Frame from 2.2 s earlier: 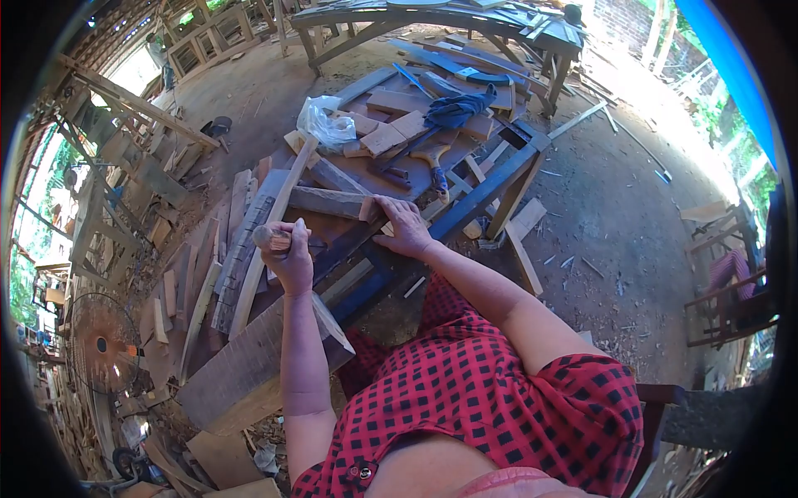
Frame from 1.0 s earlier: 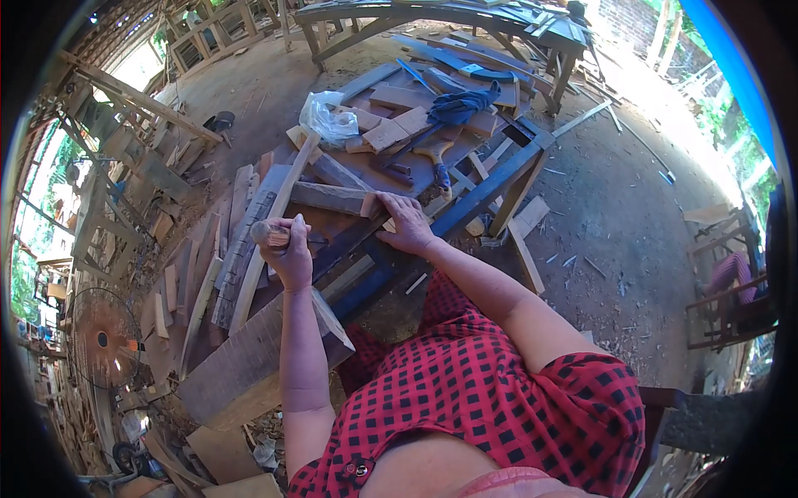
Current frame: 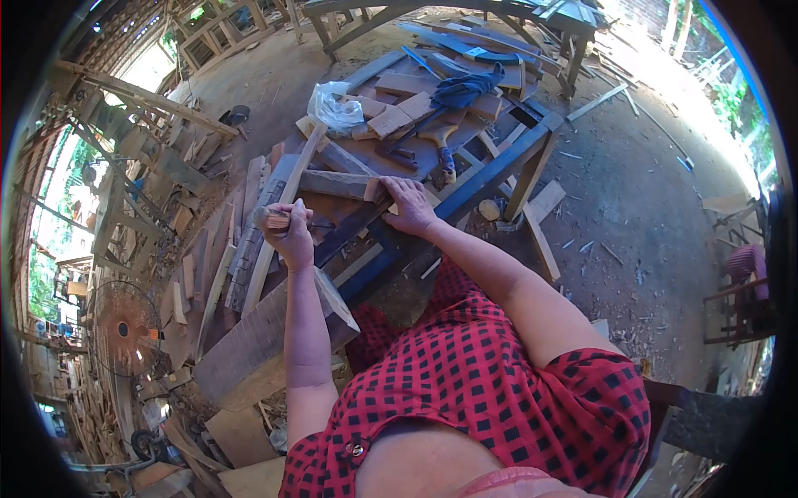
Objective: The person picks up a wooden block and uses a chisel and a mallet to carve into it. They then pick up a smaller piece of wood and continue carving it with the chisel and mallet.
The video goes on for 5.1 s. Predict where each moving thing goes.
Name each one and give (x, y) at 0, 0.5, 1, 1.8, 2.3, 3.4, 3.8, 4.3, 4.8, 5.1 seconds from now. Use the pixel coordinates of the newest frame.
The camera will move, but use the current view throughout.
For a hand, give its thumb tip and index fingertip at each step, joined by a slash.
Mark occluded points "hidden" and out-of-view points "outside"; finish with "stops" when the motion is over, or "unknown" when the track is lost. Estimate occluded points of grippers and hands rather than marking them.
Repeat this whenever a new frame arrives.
rectangular wooden block: (340, 186) (340, 186) (340, 186) (340, 186) (329, 180) (206, 214) (263, 212) (361, 172) (373, 174) (369, 179)
right hand: (388, 216)/(384, 176) (388, 215)/(384, 177) (388, 216)/(384, 176) (359, 184)/(354, 160) (344, 202)/(328, 168) (242, 221)/(210, 202) (295, 216)/(251, 192) (384, 201)/(376, 165) (394, 208)/(391, 173) (397, 211)/(392, 177)

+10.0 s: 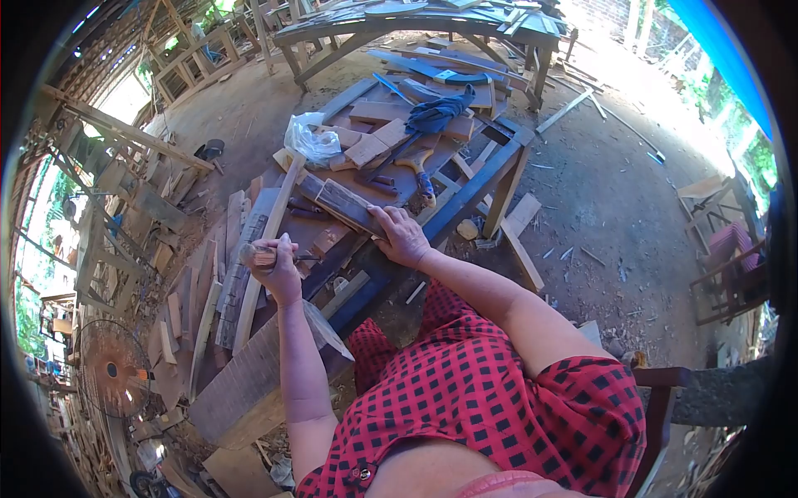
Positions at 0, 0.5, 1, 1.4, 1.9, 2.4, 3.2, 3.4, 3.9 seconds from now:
rectangular wooden block: (352, 208) (352, 208) (351, 207) (353, 207) (352, 207) (352, 207) (564, 99) (564, 107) (533, 124)
right hand: (381, 240)/(373, 206) (381, 239)/(373, 206) (381, 240)/(373, 206) (381, 240)/(373, 206) (381, 240)/(373, 206) (381, 240)/(373, 206) (547, 98)/(562, 100) (563, 107)/(562, 105) (543, 122)/(527, 116)

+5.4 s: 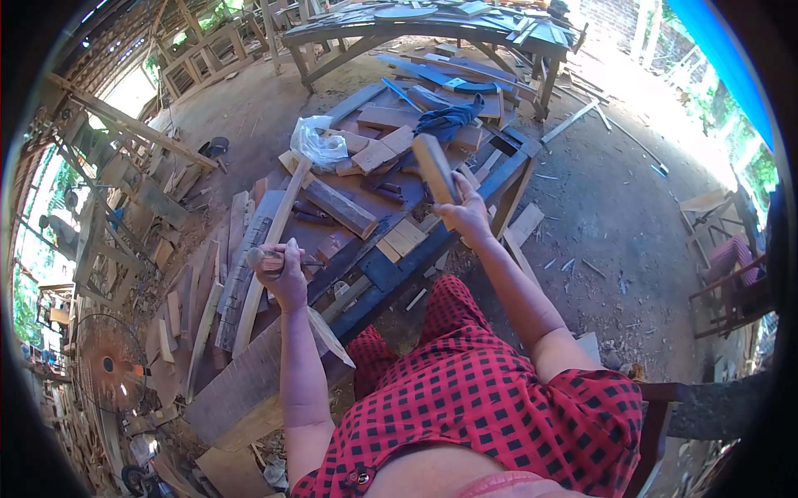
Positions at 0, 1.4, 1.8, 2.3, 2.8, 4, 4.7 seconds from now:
chisel with wooden handle: (271, 260) (282, 251) (281, 256) (349, 211) (369, 125) (159, 132) (118, 170)
rectangular wooden block: (436, 172) (400, 203) (395, 202) (402, 190) (441, 151) (195, 171) (156, 201)
left hand: (290, 241)/(285, 249) (302, 237)/(299, 246) (304, 239)/(299, 247) (362, 219)/(341, 213) (377, 142)/(366, 124) (164, 138)/(125, 121) (121, 169)/(93, 166)
right hand: (438, 202)/(456, 170) (428, 222)/(429, 186) (418, 235)/(423, 198) (423, 208)/(428, 196) (440, 188)/(442, 148) (213, 200)/(183, 157) (155, 201)/(145, 190)

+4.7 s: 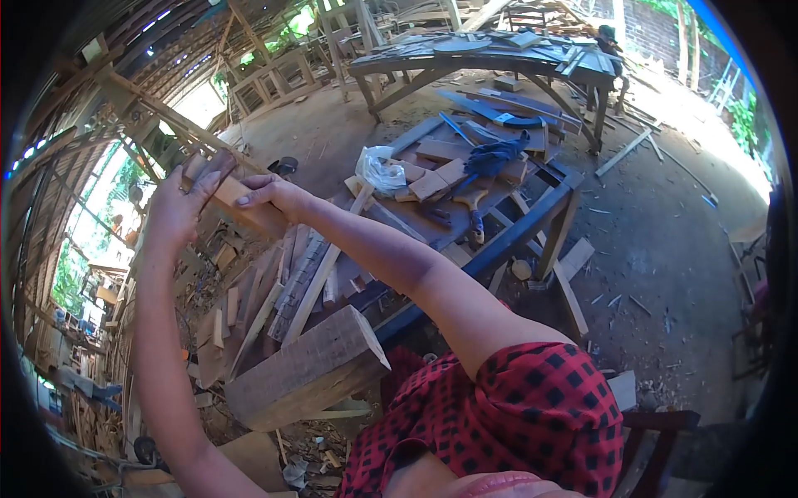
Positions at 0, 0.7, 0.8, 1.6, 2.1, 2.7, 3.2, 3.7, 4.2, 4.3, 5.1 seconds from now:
chisel with wooden handle: (212, 173) (249, 159) (256, 158) (317, 160) (346, 166) (367, 176) (373, 175) (368, 165) (376, 171) (379, 174) (370, 201)
rectangular wooden block: (239, 202) (274, 188) (280, 187) (335, 189) (359, 196) (381, 212) (391, 209) (411, 197) (426, 212) (423, 212) (404, 219)
left hand: (218, 173)/(188, 166) (259, 159)/(233, 140) (264, 156)/(240, 140) (321, 161)/(286, 148) (354, 168)/(314, 155) (374, 177)/(343, 165) (377, 176)/(350, 165) (373, 167)/(368, 170) (378, 173)/(380, 177) (381, 178)/(382, 180) (382, 205)/(374, 198)
right hand: (240, 202)/(230, 192) (273, 191)/(262, 180) (279, 189)/(267, 179) (337, 191)/(323, 181) (363, 198)/(346, 187) (381, 206)/(367, 199) (391, 204)/(379, 198) (411, 204)/(410, 195) (425, 215)/(428, 208) (425, 216)/(427, 209) (403, 218)/(397, 208)

